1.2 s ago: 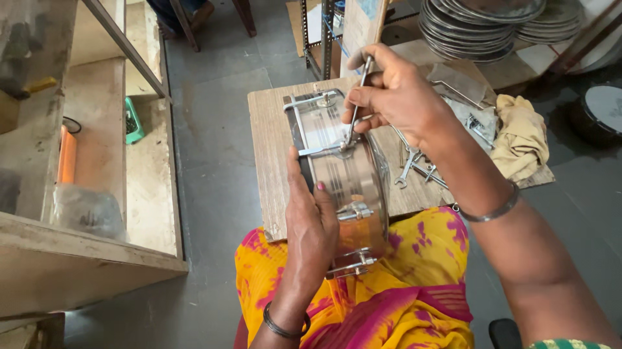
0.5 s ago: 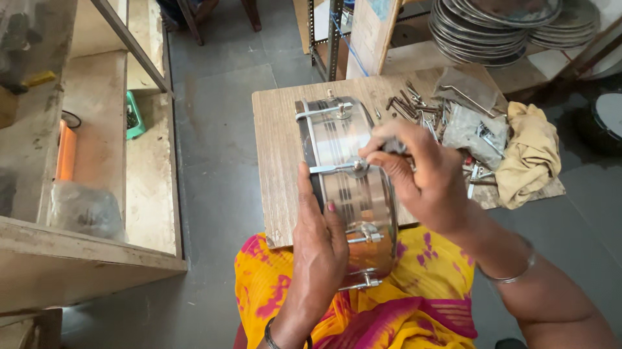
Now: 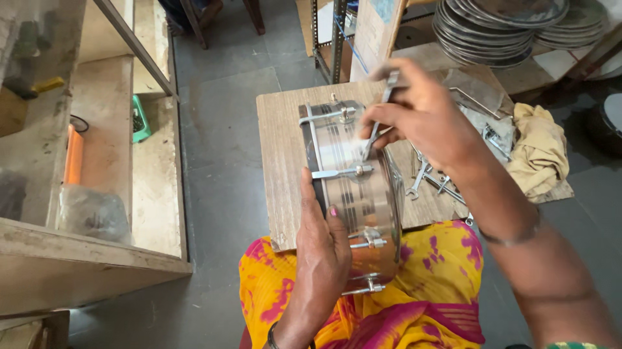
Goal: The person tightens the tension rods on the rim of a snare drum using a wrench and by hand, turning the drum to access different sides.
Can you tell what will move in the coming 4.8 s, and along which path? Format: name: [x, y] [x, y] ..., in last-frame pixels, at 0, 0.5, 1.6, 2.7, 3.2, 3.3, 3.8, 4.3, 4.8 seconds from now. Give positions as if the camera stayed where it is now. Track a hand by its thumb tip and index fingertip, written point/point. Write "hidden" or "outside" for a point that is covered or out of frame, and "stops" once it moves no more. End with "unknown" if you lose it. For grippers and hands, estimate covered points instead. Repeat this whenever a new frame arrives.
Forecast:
silver open-end wrench: [380, 114] [388, 188] [389, 151] [389, 145] [413, 130] [397, 174] [382, 133] [398, 157] [386, 143]
right hand: [374, 109]/[373, 81] [381, 187]/[389, 189] [381, 159]/[388, 140] [382, 142]/[389, 110] [396, 132]/[403, 99] [388, 168]/[396, 153] [379, 134]/[380, 97] [391, 155]/[402, 122] [377, 143]/[384, 106]

